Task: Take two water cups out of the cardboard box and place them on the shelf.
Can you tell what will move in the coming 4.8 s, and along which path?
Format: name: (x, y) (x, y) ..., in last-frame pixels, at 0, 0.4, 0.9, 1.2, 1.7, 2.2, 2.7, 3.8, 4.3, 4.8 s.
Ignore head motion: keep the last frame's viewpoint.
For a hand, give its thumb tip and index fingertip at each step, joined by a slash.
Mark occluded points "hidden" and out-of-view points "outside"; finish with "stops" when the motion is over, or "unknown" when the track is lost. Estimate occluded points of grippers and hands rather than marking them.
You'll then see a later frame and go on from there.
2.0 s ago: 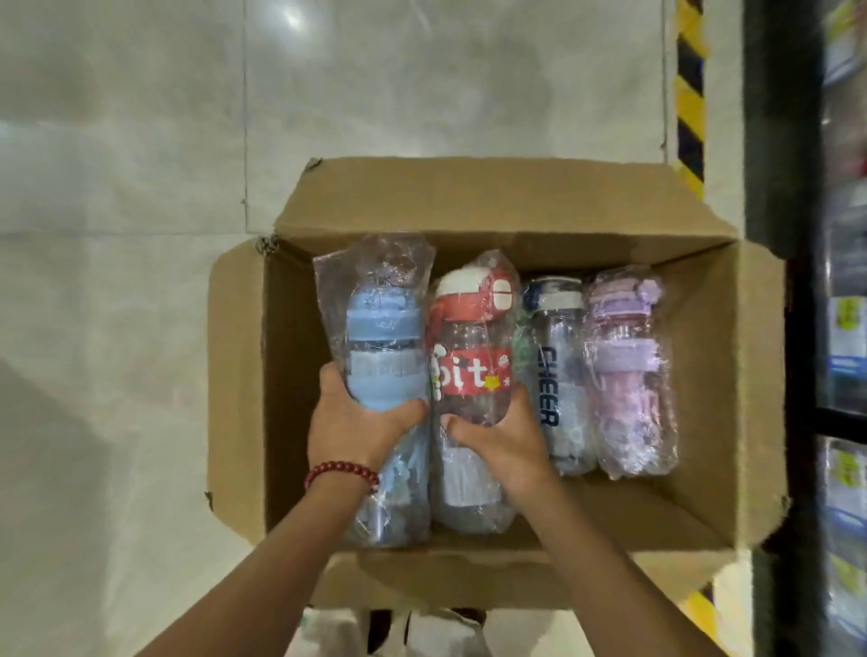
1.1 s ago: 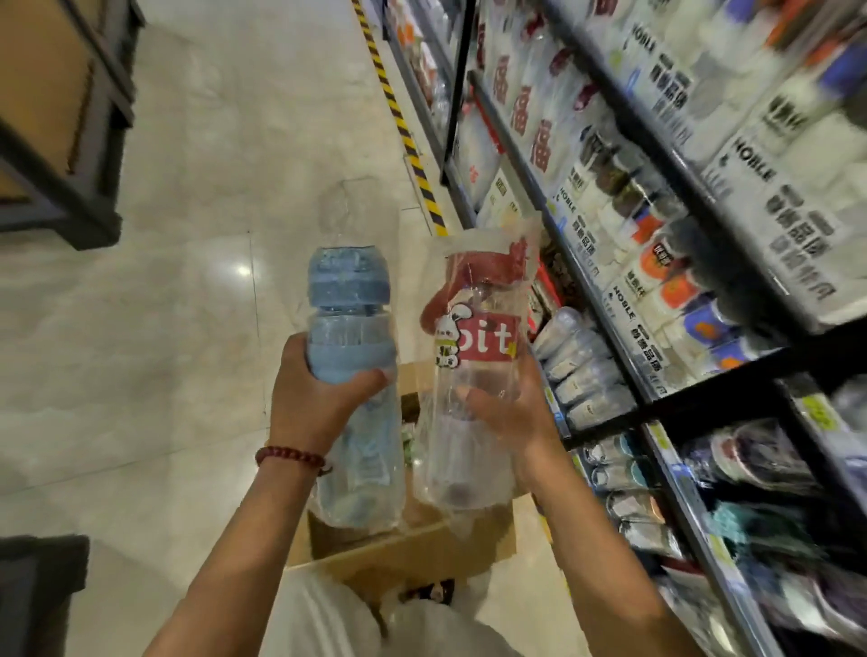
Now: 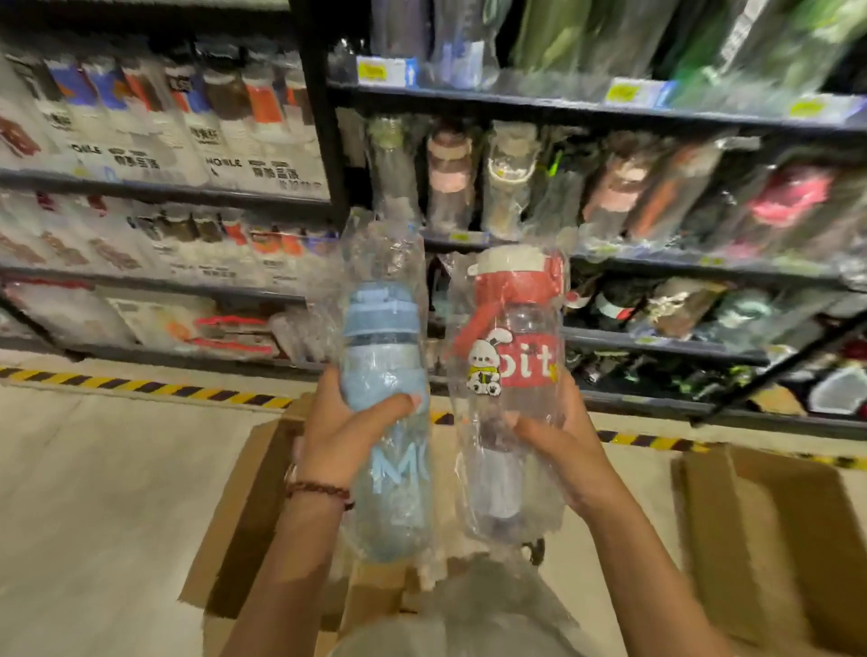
light blue water bottle: (386, 420) (677, 397) outside outside outside outside outside outside outside outside
red-lidded rabbit water bottle: (512, 393) (852, 416) outside outside outside outside outside outside outside outside
left hand: (422, 399)/(381, 367) (679, 398)/(616, 342) outside outside outside outside outside outside outside outside
right hand: (502, 421)/(523, 351) (755, 447)/(773, 375) outside outside outside outside outside outside outside outside

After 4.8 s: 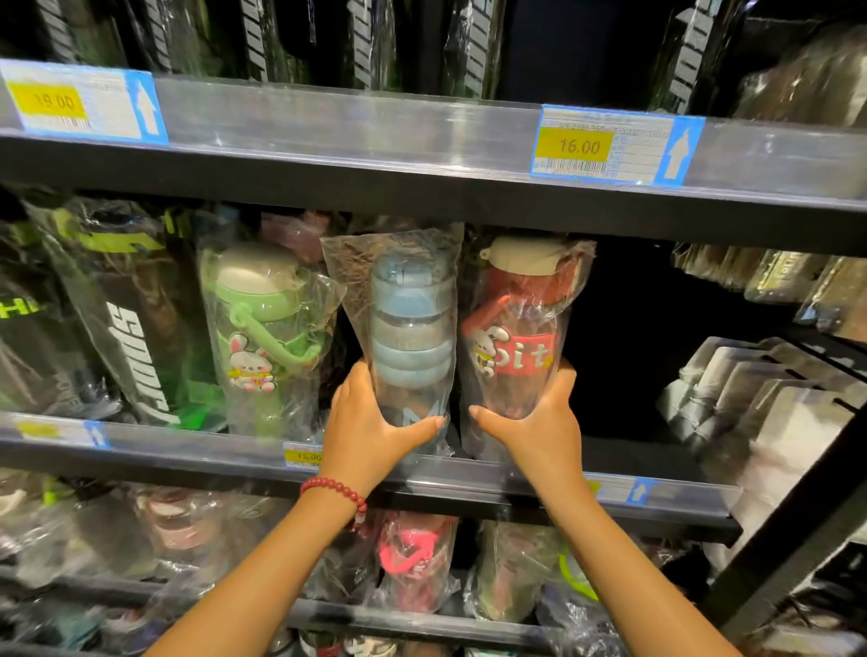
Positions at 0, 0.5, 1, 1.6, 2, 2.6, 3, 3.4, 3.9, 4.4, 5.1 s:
light blue water bottle: (412, 352) (404, 350) (401, 349) (403, 351) (401, 348) (399, 348) (389, 343) (391, 345) (381, 355) hidden hidden
red-lidded rabbit water bottle: (516, 352) (508, 350) (503, 347) (502, 347) (498, 346) (495, 344) (483, 342) (489, 342) (473, 353) hidden hidden
left hand: (446, 418)/(389, 373) (449, 405)/(352, 354) (433, 395)/(351, 353) (426, 401)/(376, 355) (438, 393)/(358, 366) (431, 411)/(381, 365) (412, 410)/(372, 356) (413, 420)/(346, 356) outside/(217, 564) unknown
right hand: (468, 409)/(532, 377) (469, 417)/(495, 373) (474, 420)/(489, 376) (474, 419)/(495, 376) (469, 415)/(490, 371) (465, 413)/(488, 375) (448, 410)/(481, 372) (460, 408)/(504, 374) (325, 654)/(344, 559) outside outside

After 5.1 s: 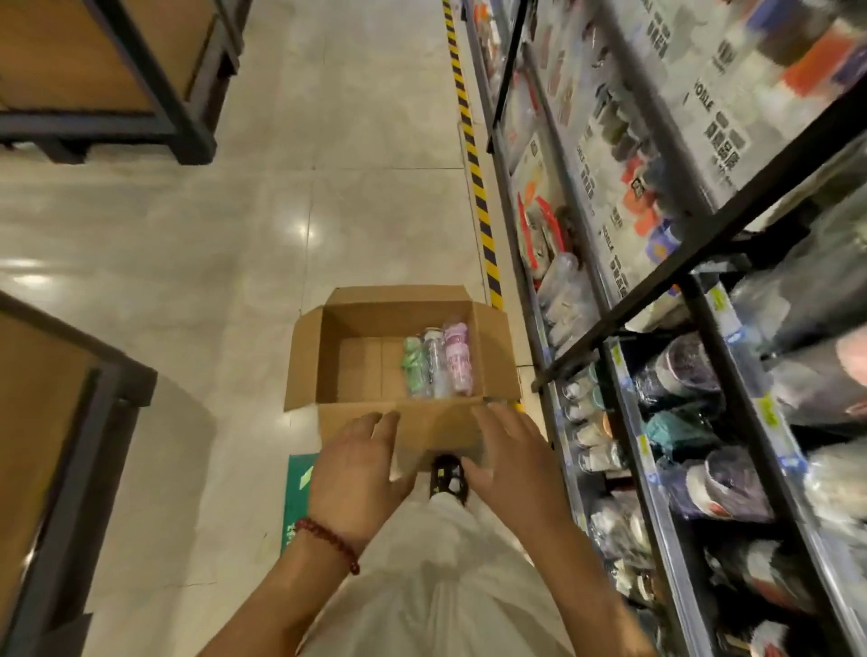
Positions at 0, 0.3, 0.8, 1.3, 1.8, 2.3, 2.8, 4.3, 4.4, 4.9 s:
clear CHEER water bottle: (436, 363) (436, 363) (436, 363) (436, 363) (409, 358) (410, 364) (408, 343) (538, 75) (541, 121) (672, 489)
pink and lilac water bottle: (458, 358) (458, 358) (458, 358) (450, 358) (427, 368) (432, 370) (434, 350) (674, 208) (667, 256) outside
left hand: (423, 455)/(403, 397) (443, 353)/(421, 320) (416, 374)/(401, 359) (417, 371)/(398, 373) (413, 379)/(392, 368) (424, 375)/(401, 370) (416, 358)/(392, 347) (544, 130)/(547, 85) (542, 172)/(557, 133) (626, 550)/(703, 468)
right hand: (461, 480)/(472, 433) (469, 353)/(474, 324) (443, 366)/(456, 345) (437, 366)/(465, 361) (410, 372)/(429, 379) (418, 366)/(434, 374) (420, 349)/(432, 352) (638, 197)/(697, 179) (637, 233)/(703, 236) outside

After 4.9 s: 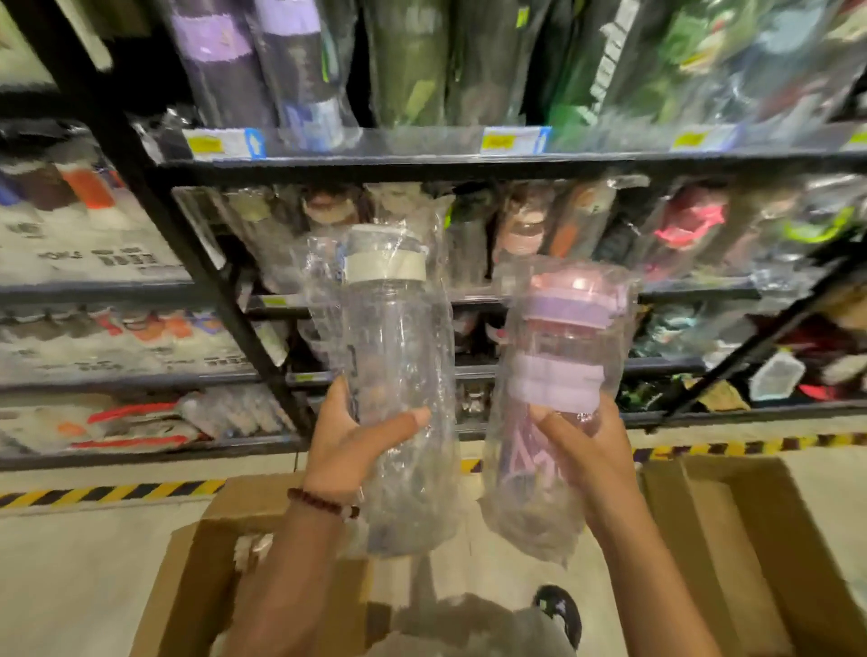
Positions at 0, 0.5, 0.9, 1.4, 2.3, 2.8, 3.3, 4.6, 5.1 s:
clear CHEER water bottle: (398, 389) (798, 356) outside outside outside outside outside outside outside
pink and lilac water bottle: (555, 404) outside outside outside outside outside outside outside outside
left hand: (432, 425)/(390, 365) outside/(741, 326) outside outside outside outside outside outside/(813, 82) unknown
right hand: (524, 412)/(544, 367) outside outside outside outside outside outside outside unknown

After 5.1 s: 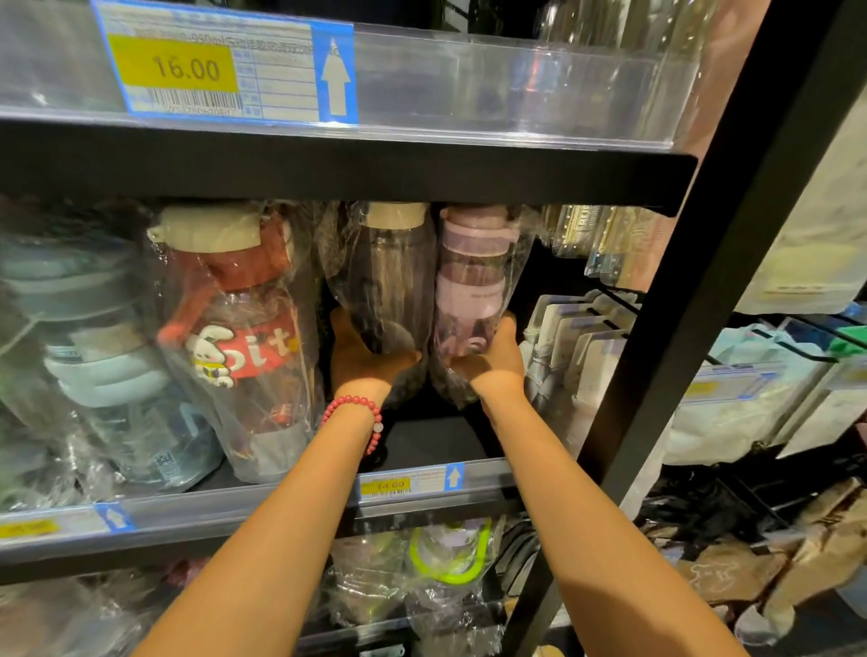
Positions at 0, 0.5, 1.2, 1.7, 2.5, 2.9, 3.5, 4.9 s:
clear CHEER water bottle: (395, 308) (393, 298) (374, 297) stops
pink and lilac water bottle: (479, 313) (472, 304) (455, 318) stops

